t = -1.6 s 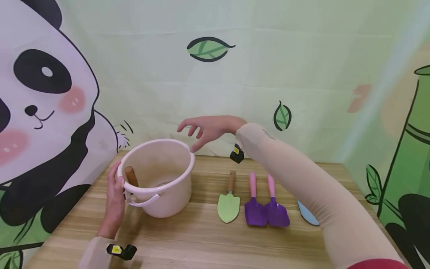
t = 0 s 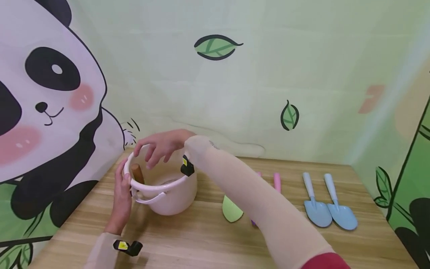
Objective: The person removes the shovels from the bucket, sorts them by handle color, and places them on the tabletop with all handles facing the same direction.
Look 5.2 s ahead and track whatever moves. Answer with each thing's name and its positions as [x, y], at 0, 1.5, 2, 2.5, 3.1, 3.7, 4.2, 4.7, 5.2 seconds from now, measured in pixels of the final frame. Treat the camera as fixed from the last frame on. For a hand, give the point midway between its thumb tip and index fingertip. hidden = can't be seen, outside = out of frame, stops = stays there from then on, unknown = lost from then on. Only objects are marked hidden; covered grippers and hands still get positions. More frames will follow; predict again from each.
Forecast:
green shovel with wooden handle: [139, 178] [142, 179] [143, 179] [143, 179] [146, 177] [149, 158] [157, 150] [162, 150] [165, 147]
right hand: [146, 161] [141, 172] [142, 171] [142, 170] [144, 165] [146, 138] [156, 131] [161, 130] [165, 127]

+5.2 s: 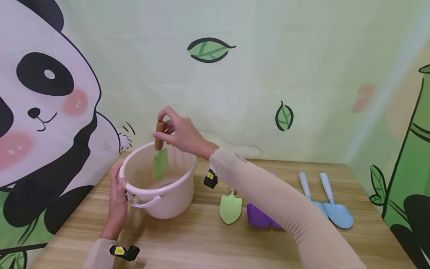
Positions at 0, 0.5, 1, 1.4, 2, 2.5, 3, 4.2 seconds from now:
green shovel with wooden handle: [160, 150] [163, 145] [168, 138] [173, 134] [182, 129] [197, 122] [213, 123] [219, 158]
right hand: [159, 130] [163, 123] [168, 117] [172, 113] [182, 106] [198, 99] [215, 99] [219, 135]

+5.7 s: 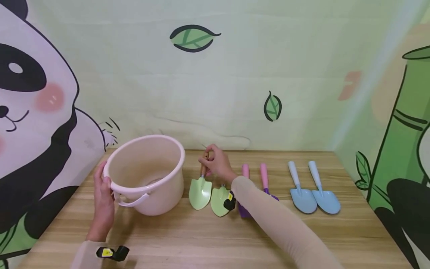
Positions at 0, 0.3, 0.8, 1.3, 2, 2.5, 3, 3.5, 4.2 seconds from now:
left hand: [113, 165] [113, 166] [113, 166] [112, 166] [112, 166] [110, 165] [108, 157] [109, 148] [130, 146]
right hand: [200, 155] [201, 157] [201, 162] [201, 164] [201, 164] [202, 159] [202, 152] [203, 144] [211, 151]

